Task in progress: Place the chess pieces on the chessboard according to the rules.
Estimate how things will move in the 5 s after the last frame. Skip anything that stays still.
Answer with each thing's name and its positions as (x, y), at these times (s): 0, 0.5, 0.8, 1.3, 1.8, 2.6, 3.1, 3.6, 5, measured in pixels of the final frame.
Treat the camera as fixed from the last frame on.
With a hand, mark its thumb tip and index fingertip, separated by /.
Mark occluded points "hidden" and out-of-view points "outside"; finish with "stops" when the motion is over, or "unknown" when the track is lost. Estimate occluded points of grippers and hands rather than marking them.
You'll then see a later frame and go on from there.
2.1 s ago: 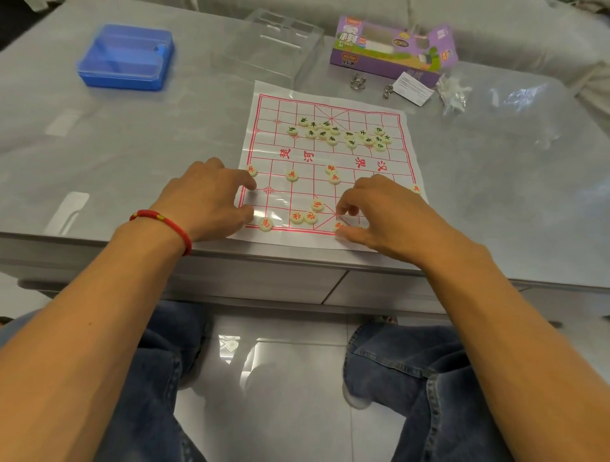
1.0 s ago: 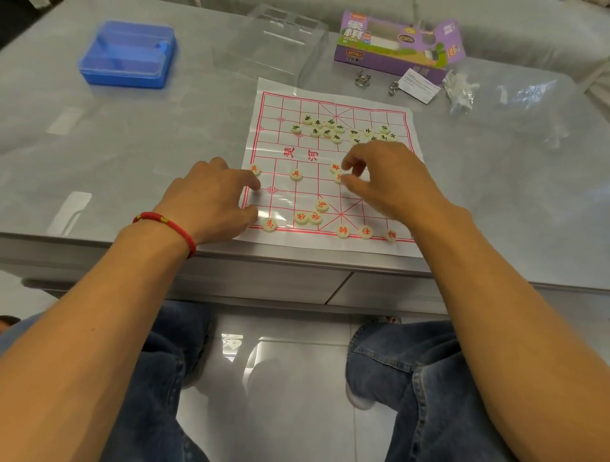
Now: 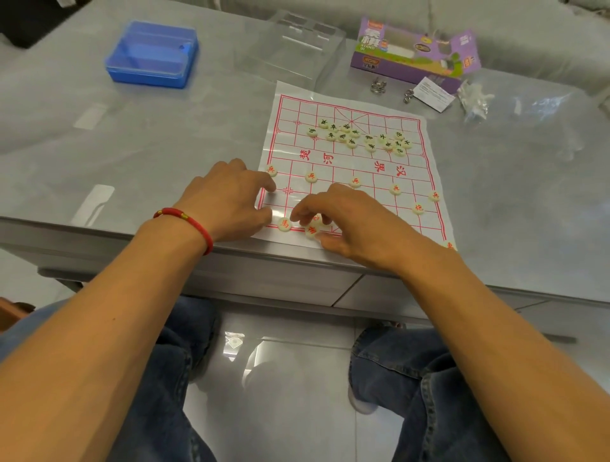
red advisor chess piece: hidden hidden hidden (315, 217) (333, 233) stops
left hand: (275, 209)/(275, 183) (274, 206)/(272, 180) (275, 206)/(273, 180) (275, 206)/(273, 180) (276, 206)/(274, 180) (277, 204)/(273, 179) (312, 222)/(313, 196) (316, 223)/(315, 204) (292, 225)/(293, 203)
right hand: (314, 235)/(292, 216) (311, 228)/(312, 220) (310, 225)/(306, 217) (311, 220)/(307, 207) (337, 236)/(319, 224) (333, 232)/(336, 213) (333, 231)/(331, 216) (333, 231)/(332, 217) (330, 212)/(315, 202)

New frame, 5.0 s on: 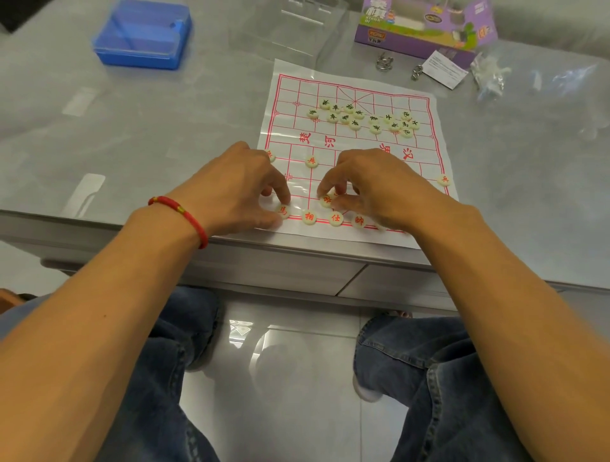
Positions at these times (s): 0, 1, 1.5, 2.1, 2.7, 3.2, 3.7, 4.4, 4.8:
red cannon chess piece: (327, 200) (290, 176) stops
red horse chess piece: hidden hidden hidden (335, 193) (427, 196) (436, 227) (434, 231) hidden hidden
left hand: (290, 213)/(292, 190) (258, 180)/(265, 159) (251, 180)/(253, 164) (258, 182)/(256, 164) (300, 169)/(300, 151) (309, 166)/(315, 152) (308, 167)/(312, 152) stops
right hand: (331, 199)/(315, 188) (281, 174)/(297, 159) (282, 173)/(284, 160) (335, 195)/(330, 180) (425, 201)/(419, 184) (438, 236)/(427, 210) (433, 233)/(435, 220) (378, 228)/(374, 208) (376, 228)/(374, 213)

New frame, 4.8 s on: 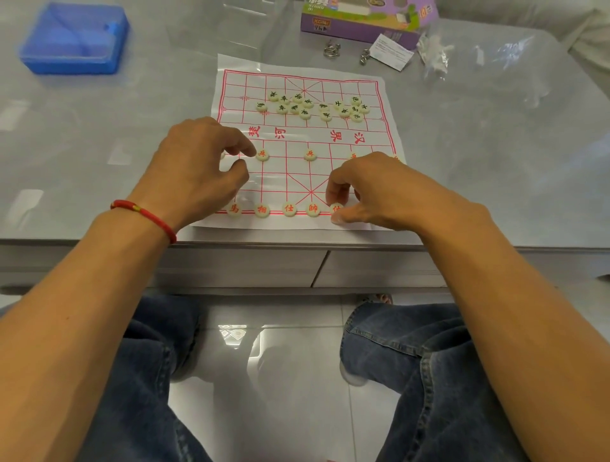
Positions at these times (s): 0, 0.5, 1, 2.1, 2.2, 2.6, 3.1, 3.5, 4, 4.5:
black soldier chess piece: (274, 96) (274, 96) (274, 96) (274, 96) (274, 96) (274, 96) (274, 96) (274, 96) (275, 96) (231, 110)
left hand: (251, 158)/(253, 144) (249, 139)/(252, 124) (256, 90)/(260, 69) (210, 74)/(205, 58) (205, 73)/(204, 61) (217, 82)/(211, 63) stops
right hand: (331, 213)/(328, 199) (349, 130)/(346, 127) (320, 98)/(328, 96) (233, 64)/(221, 49) (233, 66)/(219, 52) (231, 72)/(232, 59) (227, 73)/(230, 65) (223, 67)/(229, 60) (270, 93)/(271, 87) (220, 104)/(219, 96)

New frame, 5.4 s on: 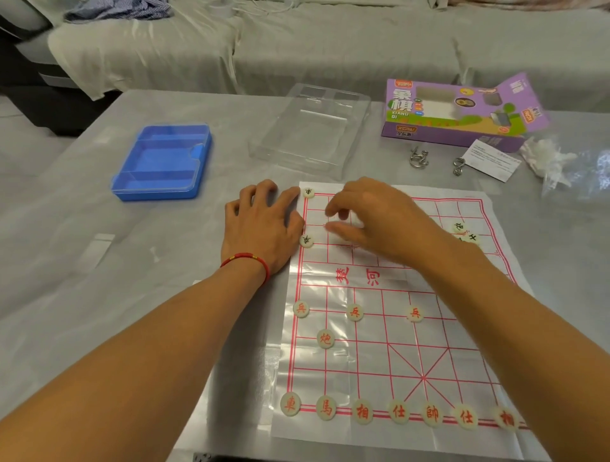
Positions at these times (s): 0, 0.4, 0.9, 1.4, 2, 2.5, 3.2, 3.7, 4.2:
black horse chess piece: hidden (348, 239) (338, 215) (329, 193) stops
black soldier chess piece: (373, 241) (373, 241) (373, 241) (373, 241) (373, 241) (368, 243) (362, 245) (354, 243) (352, 242)
right hand: (326, 223)/(324, 209) (346, 241)/(347, 223) (317, 200)/(338, 191) (324, 194)/(329, 185) (337, 196)/(339, 185) (363, 244)/(366, 234) (357, 251)/(356, 227) (350, 246)/(349, 231) (353, 246)/(347, 230)

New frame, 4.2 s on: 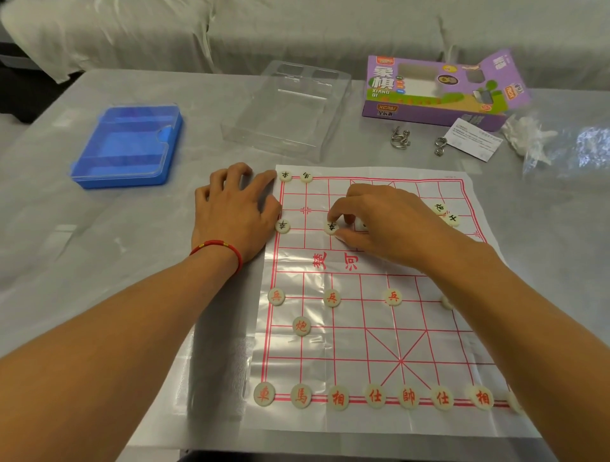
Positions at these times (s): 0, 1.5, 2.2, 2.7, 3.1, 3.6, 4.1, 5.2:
black soldier chess piece: hidden (399, 229) (388, 242) (385, 236) (383, 231) stops
black elephant chess piece: (367, 224) (367, 224) (367, 224) (358, 210) stops
right hand: (331, 230)/(325, 215) (399, 236)/(381, 209) (385, 242)/(385, 229) (366, 224)/(361, 208) (381, 236)/(368, 211) (377, 233)/(372, 215) (491, 221)/(489, 208) (426, 234)/(426, 216)

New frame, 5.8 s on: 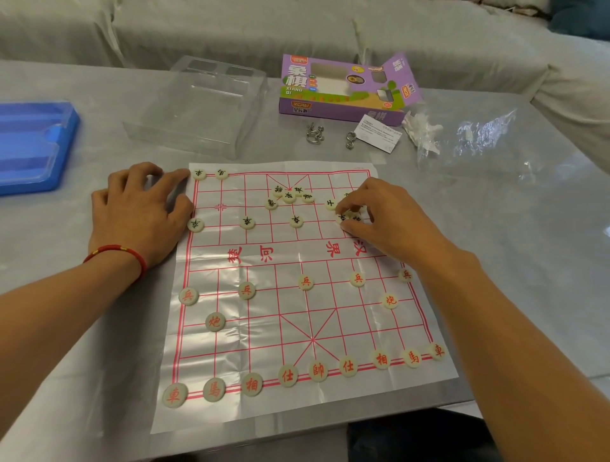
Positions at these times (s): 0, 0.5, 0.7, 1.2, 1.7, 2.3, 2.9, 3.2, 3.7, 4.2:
black cannon chess piece: hidden (355, 214) (345, 205) (348, 203) (348, 203) (348, 203) (348, 203) (348, 203) (348, 203) hidden
black advisor chess piece: hidden hidden hidden (361, 198) (364, 203) (315, 162) (311, 171) stops
right hand: (339, 220)/(335, 203) (353, 213)/(354, 201) (345, 201)/(346, 193) (359, 199)/(357, 185) (358, 207)/(359, 192) (315, 166)/(310, 153) (312, 175)/(307, 165) (307, 176)/(303, 166) (319, 178)/(315, 173) (320, 201)/(319, 188)

